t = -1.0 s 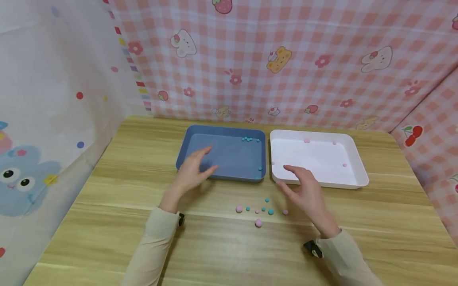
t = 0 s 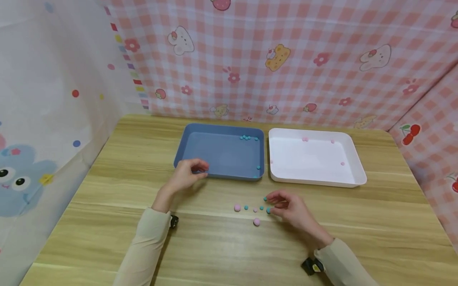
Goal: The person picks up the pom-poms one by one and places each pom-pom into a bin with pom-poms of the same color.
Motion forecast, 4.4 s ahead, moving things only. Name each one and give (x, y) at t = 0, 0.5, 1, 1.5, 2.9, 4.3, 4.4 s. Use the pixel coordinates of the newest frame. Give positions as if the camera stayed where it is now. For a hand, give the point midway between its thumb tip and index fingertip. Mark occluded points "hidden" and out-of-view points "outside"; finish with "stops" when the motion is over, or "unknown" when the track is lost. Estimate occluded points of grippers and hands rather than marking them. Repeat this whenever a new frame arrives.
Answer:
large teal pom-pom: (269, 211) (269, 209) (270, 206) (269, 185) hidden (222, 173) (222, 173)
right hand: (265, 202) (262, 206) (263, 203) (263, 182) (235, 153) (229, 142) (230, 142)

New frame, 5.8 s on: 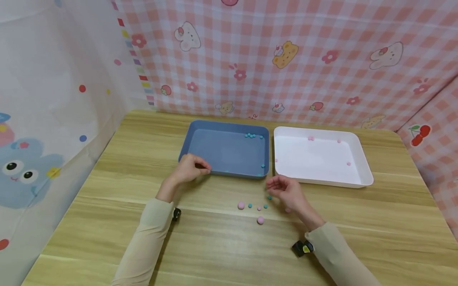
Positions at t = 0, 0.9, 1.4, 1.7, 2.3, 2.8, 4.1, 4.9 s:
teal pom-pom: (269, 197) (269, 196) (269, 194) (270, 193) hidden hidden hidden (262, 169)
right hand: (265, 186) (264, 191) (265, 191) (268, 189) (264, 175) (259, 158) (239, 137) (236, 133)

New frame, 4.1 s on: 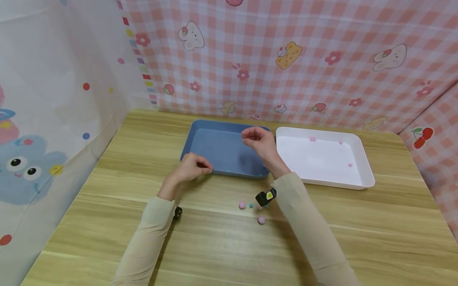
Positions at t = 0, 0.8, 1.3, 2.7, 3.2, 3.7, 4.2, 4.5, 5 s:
right hand: (241, 137) (239, 133) (243, 138) (262, 189) (261, 199) (261, 202) (262, 199) (262, 195) (260, 177)

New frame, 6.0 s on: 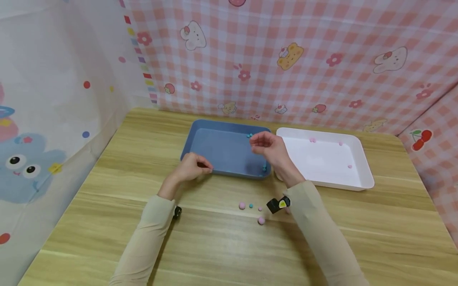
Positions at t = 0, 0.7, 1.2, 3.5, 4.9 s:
right hand: (249, 144) (244, 136) (245, 133) (248, 194) (246, 200)

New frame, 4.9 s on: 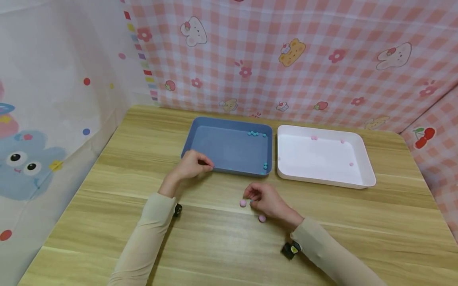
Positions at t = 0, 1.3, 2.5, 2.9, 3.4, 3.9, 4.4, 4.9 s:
teal pom-pom: (251, 200) hidden hidden hidden (235, 168) stops
right hand: (247, 198) (250, 157) (238, 136) (239, 135) (253, 141) (273, 155) (307, 160) (326, 166)

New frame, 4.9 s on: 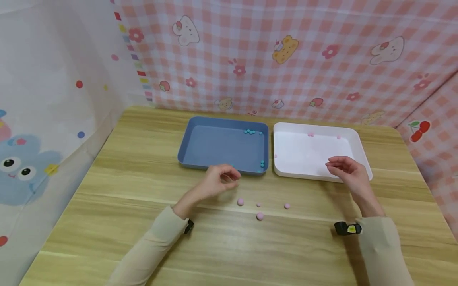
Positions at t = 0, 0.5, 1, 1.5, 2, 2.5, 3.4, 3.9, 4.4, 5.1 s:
large pink pom-pom: (240, 202) (240, 202) (241, 202) (242, 201) (245, 197) (257, 184) (289, 159) (303, 145) (344, 159) (344, 159)
left hand: (237, 180) (244, 192) (241, 197) (240, 198) (245, 196) (256, 184) (284, 158) (295, 146) (291, 144) (274, 168)
right hand: (322, 163) (330, 166) (330, 170) (328, 175) stops

